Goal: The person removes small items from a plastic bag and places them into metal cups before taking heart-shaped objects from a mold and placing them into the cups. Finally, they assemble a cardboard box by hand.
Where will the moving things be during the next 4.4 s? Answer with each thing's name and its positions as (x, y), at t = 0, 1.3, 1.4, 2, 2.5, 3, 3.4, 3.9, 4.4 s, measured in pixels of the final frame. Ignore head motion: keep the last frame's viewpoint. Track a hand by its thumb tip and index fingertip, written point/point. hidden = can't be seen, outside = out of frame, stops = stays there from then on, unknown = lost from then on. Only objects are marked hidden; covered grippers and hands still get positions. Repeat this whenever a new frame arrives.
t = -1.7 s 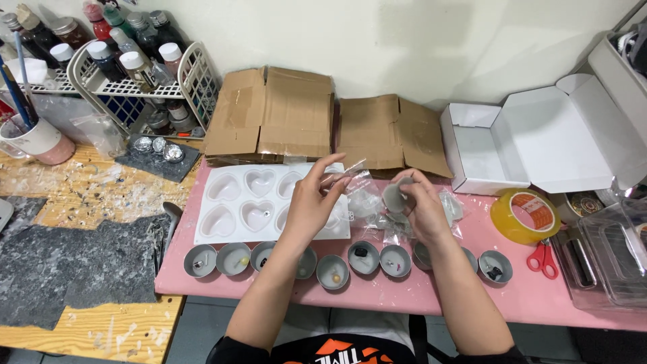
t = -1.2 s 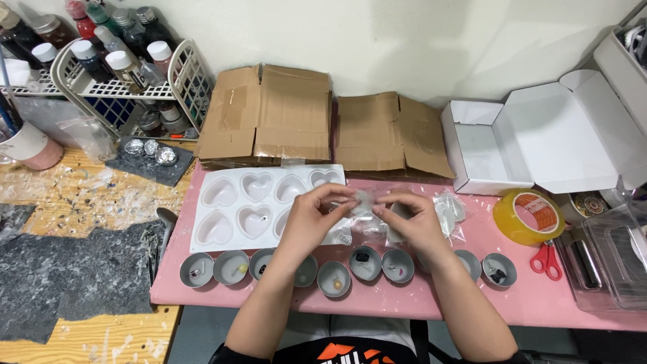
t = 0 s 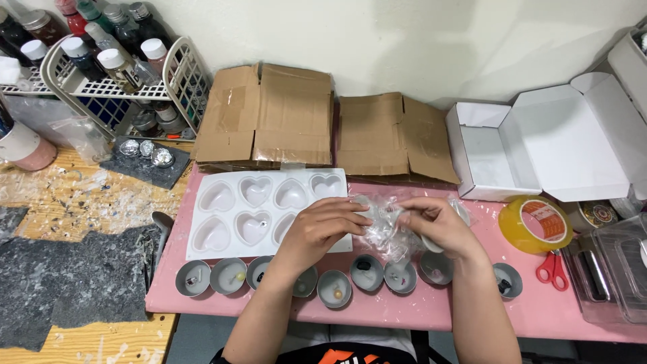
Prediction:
gray heart-shaped candle: (432, 241) (397, 250) (397, 251) (404, 245) (416, 243) (411, 238) (425, 227) (425, 227) (425, 215)
small clear plastic bag: (385, 229) (369, 230) (369, 230) (366, 222) (369, 220) (367, 212) (379, 223) (382, 221) (389, 217)
left hand: (356, 233)/(360, 230) (358, 221)/(358, 217) (357, 220)/(354, 218) (339, 199)/(336, 196) (335, 196)/(333, 193) (333, 197)/(331, 191) (353, 217)/(356, 210) (363, 218)/(360, 202) (385, 227)/(390, 203)
right hand: (403, 221)/(396, 209) (376, 230)/(371, 220) (374, 231)/(370, 220) (380, 226)/(375, 216) (389, 231)/(387, 227) (387, 222)/(383, 220) (397, 235)/(397, 189) (405, 212)/(404, 209) (410, 207)/(410, 203)

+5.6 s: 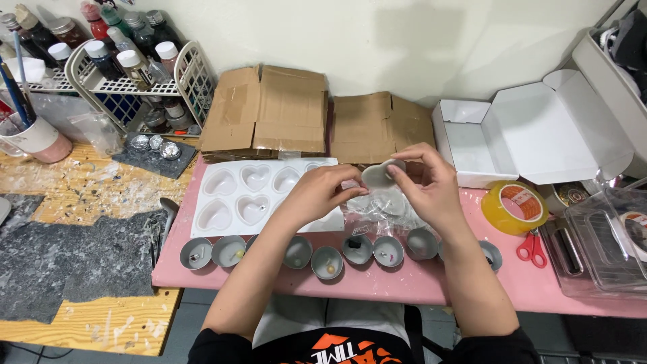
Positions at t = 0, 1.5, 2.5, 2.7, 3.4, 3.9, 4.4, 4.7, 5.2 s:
gray heart-shaped candle: (378, 177) (366, 195) (368, 189) (369, 191) (365, 192) (364, 193) (361, 191) (356, 191) (351, 193)
small clear plastic bag: (370, 192) (366, 192) (368, 188) (369, 189) (365, 190) (364, 191) (361, 188) (357, 188) (353, 189)
left hand: (365, 195)/(360, 186) (359, 174)/(361, 176) (357, 171)/(360, 166) (360, 172)/(364, 170) (357, 172)/(362, 168) (357, 172)/(362, 167) (353, 167)/(362, 165) (352, 167)/(362, 165) (342, 160)/(352, 162)
right hand: (392, 170)/(395, 159) (375, 189)/(377, 179) (377, 190)/(380, 180) (378, 186)/(384, 178) (368, 197)/(358, 179) (367, 185)/(367, 175) (359, 202)/(356, 183) (362, 200)/(364, 180) (377, 190)/(376, 183)

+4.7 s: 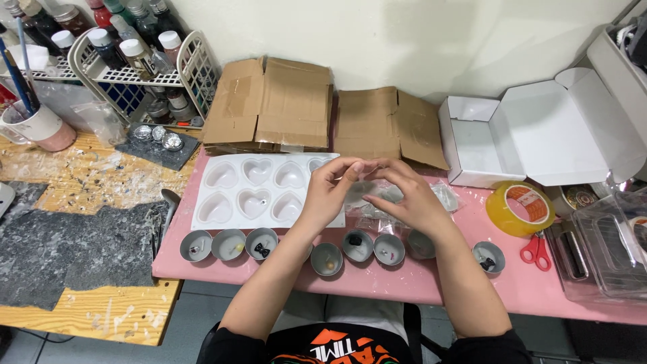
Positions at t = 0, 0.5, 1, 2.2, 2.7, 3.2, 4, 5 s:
gray heart-shaped candle: (362, 191) (357, 193) (369, 189) (371, 196) (368, 197) (371, 201) (367, 198) (389, 196)
small clear plastic bag: (363, 188) (359, 189) (369, 187) (371, 190) (368, 192) (368, 195) (365, 192) (387, 191)
left hand: (358, 167)/(368, 165) (348, 160)/(358, 162) (352, 170)/(353, 153) (356, 167)/(363, 152) (350, 173)/(358, 172) (343, 175)/(350, 170) (353, 177)/(349, 160) (329, 177)/(328, 169)
right hand: (368, 201)/(369, 180) (383, 190)/(381, 183) (383, 180)/(386, 173) (385, 177)/(386, 168) (393, 176)/(389, 166) (394, 177)/(385, 168) (382, 179)/(384, 157) (393, 198)/(404, 166)

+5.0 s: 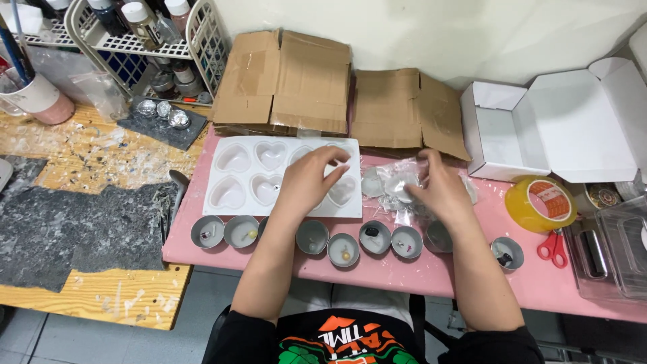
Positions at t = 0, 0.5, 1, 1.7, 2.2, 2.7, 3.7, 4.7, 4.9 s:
white silicone heart mold: (283, 177) (283, 177) (281, 177) (269, 169) (115, 189) (116, 219) (127, 223) stops
left hand: (346, 166)/(344, 157) (325, 189)/(326, 182) (316, 191)/(316, 172) (197, 167)/(186, 160) (64, 245)/(48, 251) (114, 280)/(100, 293) (251, 249)/(229, 209) (340, 212)/(345, 187) (362, 204)/(360, 181)
right hand: (408, 190)/(422, 156) (375, 195)/(380, 182) (351, 188)/(364, 193) (358, 172)/(366, 171) (205, 135)/(211, 128) (163, 150)/(151, 139) (335, 255)/(340, 225) (422, 145)/(428, 126) (425, 140)/(433, 131)

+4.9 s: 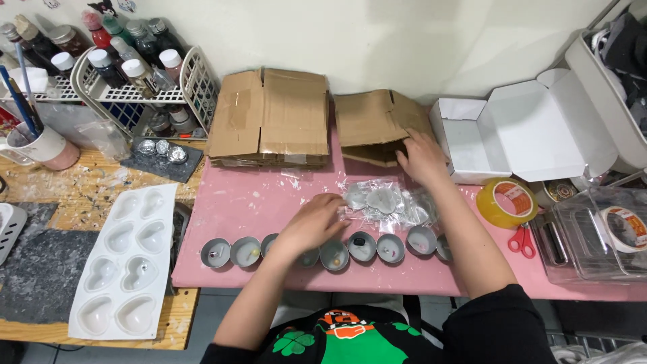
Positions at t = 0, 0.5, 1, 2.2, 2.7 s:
small brown cardboard box: (382, 126) (380, 123) (382, 122) (393, 143) (403, 156)
pile of bagged gray hearts: (391, 204) (390, 201) (347, 193) (252, 196) (252, 196)
left hand: (346, 220)/(343, 199) (442, 221)/(448, 206) (394, 210)/(405, 200) (355, 176)/(332, 140) (337, 128)/(330, 110)
right hand: (400, 154)/(406, 145) (400, 145)/(404, 128) (403, 138)/(409, 124) (437, 135)/(441, 120) (470, 136)/(468, 125)

